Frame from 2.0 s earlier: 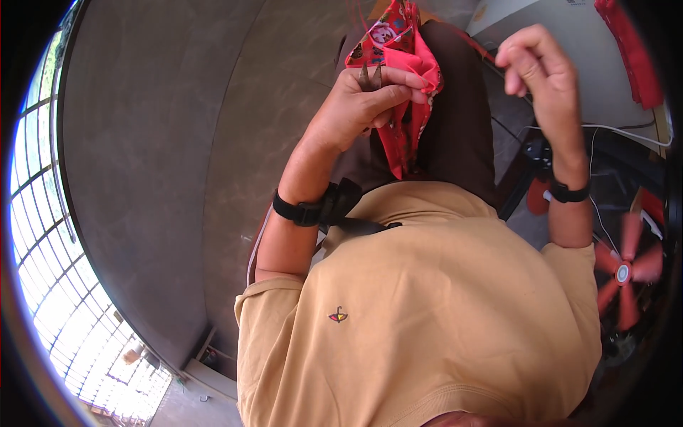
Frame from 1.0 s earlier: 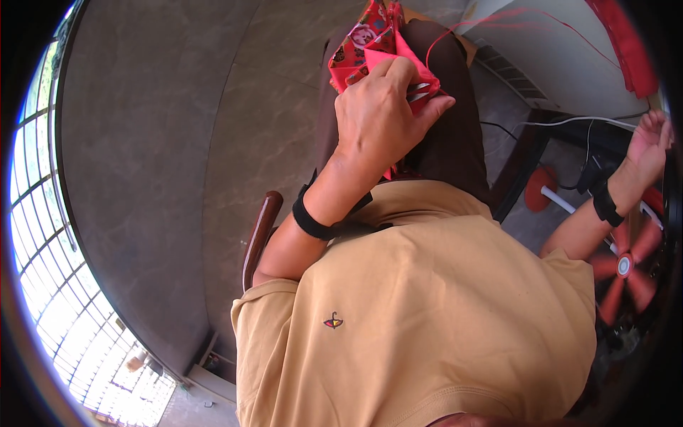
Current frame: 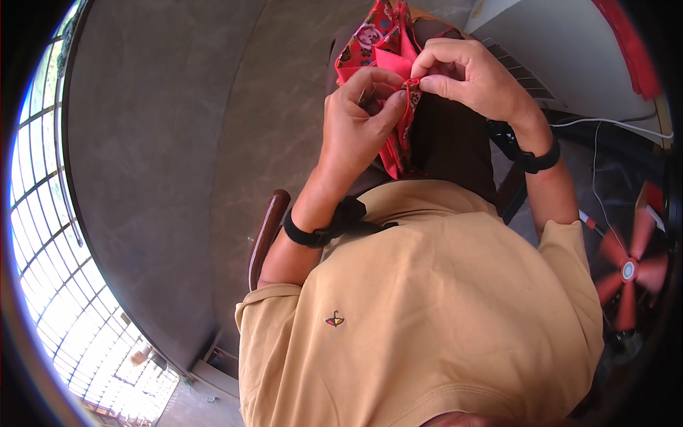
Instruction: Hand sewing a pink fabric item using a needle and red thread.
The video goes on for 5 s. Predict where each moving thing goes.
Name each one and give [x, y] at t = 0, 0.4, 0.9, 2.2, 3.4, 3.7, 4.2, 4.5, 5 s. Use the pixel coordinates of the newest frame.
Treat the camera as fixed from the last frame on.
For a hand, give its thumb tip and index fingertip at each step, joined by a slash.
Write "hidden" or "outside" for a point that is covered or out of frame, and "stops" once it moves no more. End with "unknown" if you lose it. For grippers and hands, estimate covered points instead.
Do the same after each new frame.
pink floral fabric pouch: [384, 60] [382, 64] [385, 69] [384, 76] stops
small metal thread snips: [366, 100] [374, 109] [381, 117] [383, 119] [394, 116] [395, 111] [394, 115] [386, 115] [371, 124]
sewing needle with red thread: [415, 82] [414, 87] [437, 117] [452, 114] [439, 120] [430, 125] [426, 124] [440, 86] [422, 113]
left hand: [402, 95]/[401, 90] [421, 106]/[412, 104] [422, 115]/[428, 117] [407, 110]/[433, 107] [427, 121]/[434, 116] [417, 114]/[432, 110] [423, 108]/[424, 113] [415, 107]/[417, 115] [401, 114]/[406, 121]
right hand: [422, 84]/[413, 77] [423, 88]/[424, 82] [443, 119]/[446, 114] [454, 117]/[460, 116] [446, 122]/[449, 121] [438, 126]/[440, 124] [434, 129]/[432, 126] [448, 89]/[444, 85] [432, 114]/[432, 108]

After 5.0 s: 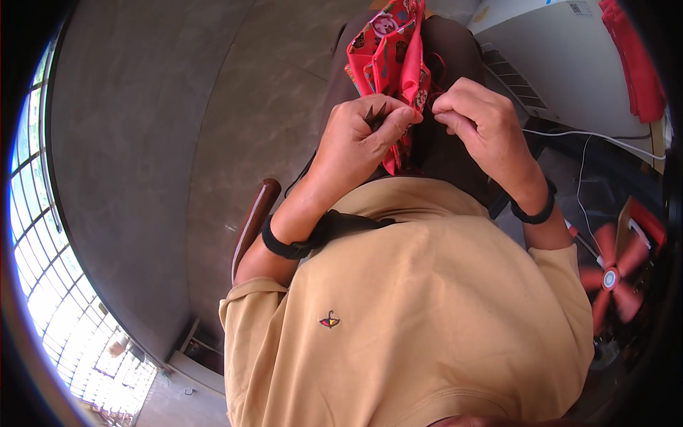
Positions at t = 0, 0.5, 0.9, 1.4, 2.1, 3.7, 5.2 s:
small metal thread snips: [375, 120] [372, 129] [373, 128] [372, 133] [356, 130] [366, 129] [366, 109]
sewing needle with red thread: [431, 113] [414, 112] [400, 108] [393, 112] [441, 49] [452, 27] hidden
left hand: [408, 112]/[411, 120] [405, 117]/[403, 115] [403, 119]/[403, 116] [399, 124]/[395, 122] [392, 120]/[394, 120] [404, 116]/[409, 118] [405, 100]/[415, 109]
right hand: [441, 116]/[442, 109] [421, 112]/[419, 103] [411, 104]/[401, 104] [403, 110]/[406, 105] [432, 57]/[437, 68] [436, 42]/[434, 47] unknown

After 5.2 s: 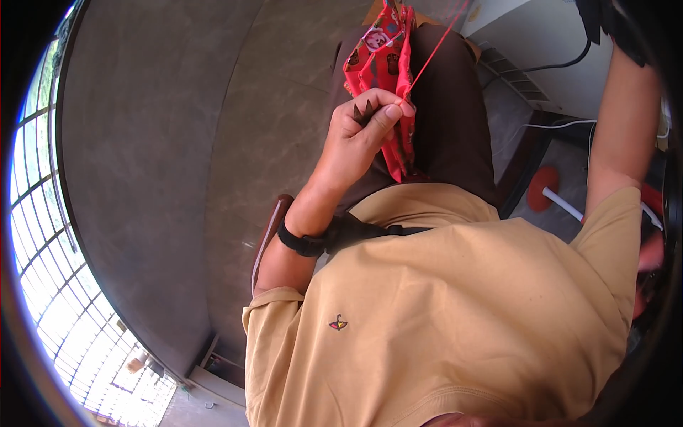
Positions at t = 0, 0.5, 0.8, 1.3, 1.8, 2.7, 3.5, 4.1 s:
pink floral fabric pouch: [384, 73] [377, 73] [376, 77] [380, 78] [392, 86] [380, 73] [383, 79] [386, 76]
small metal thread snips: [363, 115] [325, 112] [330, 112] [352, 138] [375, 150] [380, 118] [359, 121] [426, 114]
sewing needle with red thread: hidden [403, 49] [387, 89] [417, 110] [445, 166] [437, 122] [438, 121] [450, 149]
left hand: [398, 104]/[408, 111] [367, 95]/[380, 105] [370, 99]/[383, 108] [391, 128]/[401, 137] [413, 148]/[419, 151] [409, 113]/[414, 109] [392, 117]/[403, 104] [463, 125]/[455, 129]

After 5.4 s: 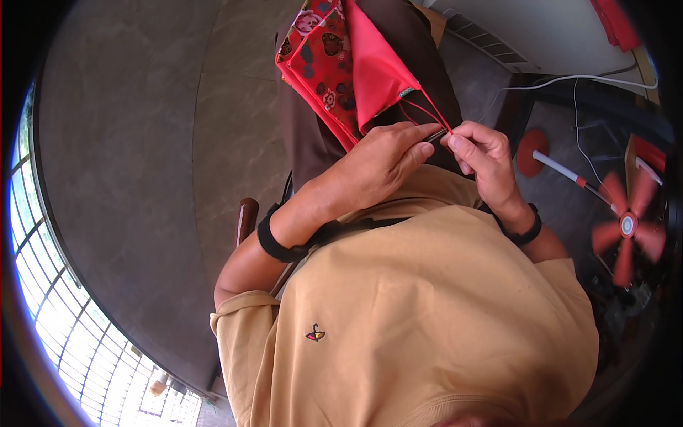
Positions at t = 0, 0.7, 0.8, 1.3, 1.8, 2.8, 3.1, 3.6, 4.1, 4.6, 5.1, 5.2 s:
pink floral fabric pouch: [346, 70] [346, 70] [346, 70] [346, 70] [357, 61] [347, 61] [344, 62] [332, 50] [343, 60] [352, 53] [350, 67] [350, 78]
small metal thread snips: [431, 139] [440, 138] [437, 138] [260, 94] [319, 95] [326, 102] [318, 106] [324, 97] [327, 137] [317, 103] [307, 115] [299, 119]
sewing needle with red thread: [450, 133] [452, 134] [449, 134] [506, 65] [370, 66] [364, 77] [356, 76] [343, 64] [342, 55] [340, 45] [339, 34] [340, 64]
left hand: [434, 151]/[436, 125] [439, 148]/[446, 127] [437, 150]/[444, 128] [309, 73]/[294, 61] [354, 75]/[346, 63] [355, 87]/[348, 74] [359, 89]/[349, 77] [358, 79]/[352, 65] [374, 112]/[363, 77] [341, 83]/[347, 67] [328, 94]/[339, 79] [321, 98]/[335, 86]
right hand: [449, 137]/[441, 143] [446, 141]/[445, 152] [448, 145]/[448, 154] [511, 63]/[509, 38] [390, 71]/[387, 62] [377, 76]/[383, 71] [368, 74]/[374, 74] [355, 61]/[353, 59] unknown

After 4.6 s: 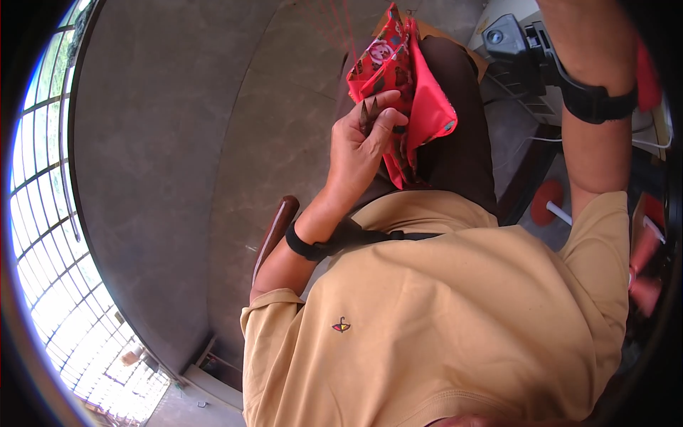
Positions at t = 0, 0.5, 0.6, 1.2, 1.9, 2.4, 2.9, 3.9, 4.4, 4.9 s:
pink floral fabric pouch: [403, 88] [399, 97] [398, 106] [397, 108] [406, 94] [408, 89] [407, 90] [408, 85] [406, 86] [402, 84]
small metal thread snips: [368, 120] [357, 128] [351, 129] [356, 121] [359, 109] [366, 98] [371, 97] [377, 98] [375, 102] [379, 104]
sewing needle with red thread: [397, 80] [398, 72] [393, 94] [389, 93] hidden hidden hidden [422, 66] [419, 74] [425, 131]
left hand: [390, 108]/[395, 96] [378, 114]/[387, 104] [372, 116]/[383, 110] [377, 108]/[387, 100] [393, 96]/[409, 101] [400, 91]/[412, 95] [399, 88]/[414, 91] [400, 93]/[413, 93] [402, 97]/[417, 93] [406, 98]/[421, 100]

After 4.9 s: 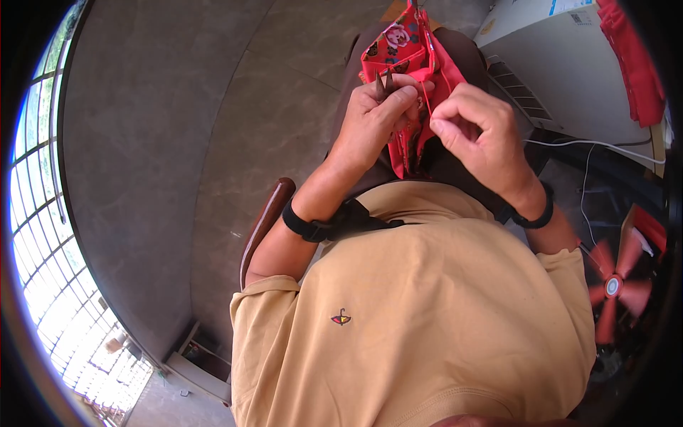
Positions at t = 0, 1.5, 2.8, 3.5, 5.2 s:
pink floral fabric pouch: [412, 70] [402, 81] [393, 82] [389, 75] [394, 64]
small metal thread snips: [384, 90] [374, 105] [370, 117] [379, 123] [385, 139]
sewing needle with red thread: [431, 121] [414, 100] [408, 96] [396, 103] [372, 112]
left hand: [413, 85]/[427, 90] [389, 107]/[405, 110] [385, 110]/[400, 103] [391, 120]/[399, 111] [383, 138]/[395, 124]
right hand: [439, 119]/[444, 117] [424, 98]/[427, 94] [418, 95]/[419, 87] [397, 99]/[386, 96] [376, 101]/[380, 99]

